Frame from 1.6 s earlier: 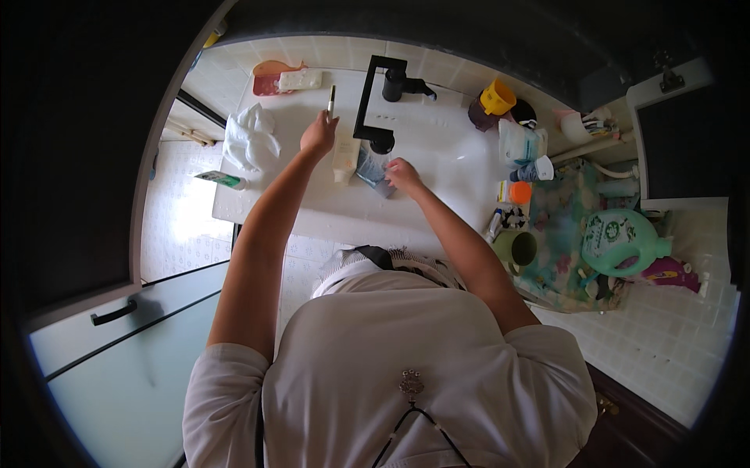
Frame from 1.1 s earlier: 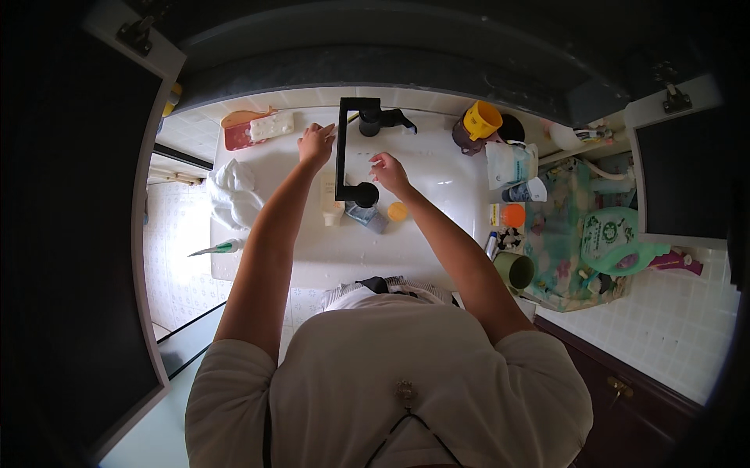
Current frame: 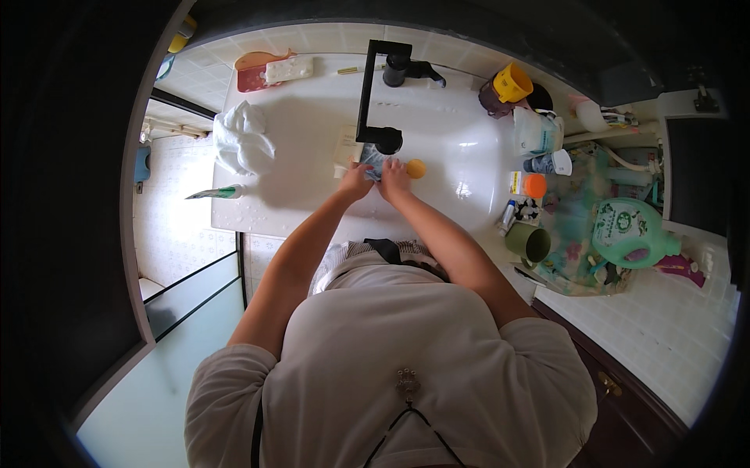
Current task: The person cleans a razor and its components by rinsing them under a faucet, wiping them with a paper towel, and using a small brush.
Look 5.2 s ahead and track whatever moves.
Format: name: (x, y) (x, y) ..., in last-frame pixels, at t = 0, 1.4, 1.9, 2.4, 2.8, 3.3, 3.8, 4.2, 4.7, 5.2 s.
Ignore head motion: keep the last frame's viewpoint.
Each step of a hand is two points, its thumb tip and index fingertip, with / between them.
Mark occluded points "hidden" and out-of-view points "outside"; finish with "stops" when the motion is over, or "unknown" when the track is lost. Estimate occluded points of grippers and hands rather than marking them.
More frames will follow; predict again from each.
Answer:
shiny blue-gray squeeze tube: (374, 163) (369, 138) (398, 173) (379, 165) (362, 139) (374, 156) (442, 174) (464, 169) (527, 206) (568, 262)
left hand: (369, 181)/(370, 170) (369, 129)/(369, 123) (384, 143)/(384, 141) (383, 149)/(388, 148) (370, 138)/(375, 135) (389, 169)/(388, 165) (438, 193)/(432, 186) (470, 183)/(466, 184) (504, 169)/(507, 168) (531, 211)/(531, 205)
right hand: (376, 183)/(388, 160) (391, 145)/(389, 154) (412, 171)/(413, 182) (396, 163)/(397, 174) (381, 136)/(382, 133) (390, 166)/(392, 150) (446, 194)/(456, 181) (475, 200)/(473, 196) (543, 236)/(553, 228) (594, 276)/(596, 274)

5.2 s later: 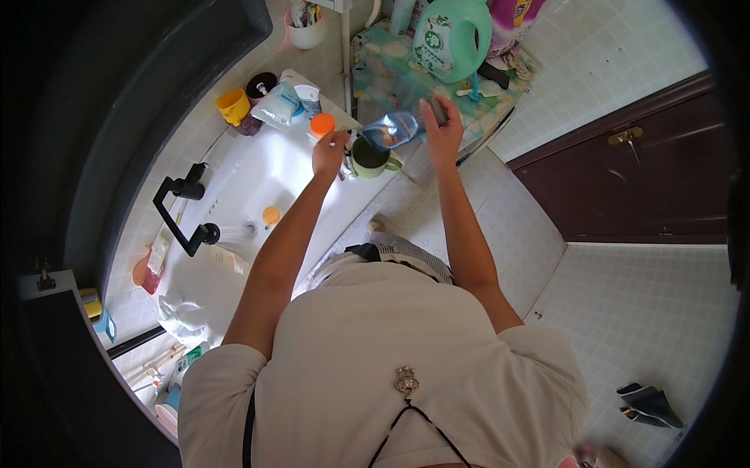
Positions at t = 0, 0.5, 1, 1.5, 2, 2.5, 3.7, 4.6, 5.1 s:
shiny blue-gray squeeze tube: (398, 128) (386, 137) (377, 134) stops
cream squeeze tube: (230, 260) (230, 260) (230, 260) (230, 260) (230, 260) (230, 260) (249, 240) (244, 237) (250, 240)
left hand: (348, 139)/(348, 135) (351, 150)/(354, 140) (358, 153)/(359, 141) (362, 152)/(359, 143) (324, 172)/(323, 162) (257, 254)/(247, 247) (257, 255)/(255, 257) (253, 240)/(255, 238) (223, 229)/(232, 227)
right hand: (428, 103)/(434, 98) (406, 116)/(415, 104) (371, 131)/(380, 108) (377, 144)/(408, 121) (324, 187)/(321, 182) (268, 255)/(265, 248) (260, 248)/(264, 237) (249, 227)/(256, 223) (242, 222)/(247, 235)

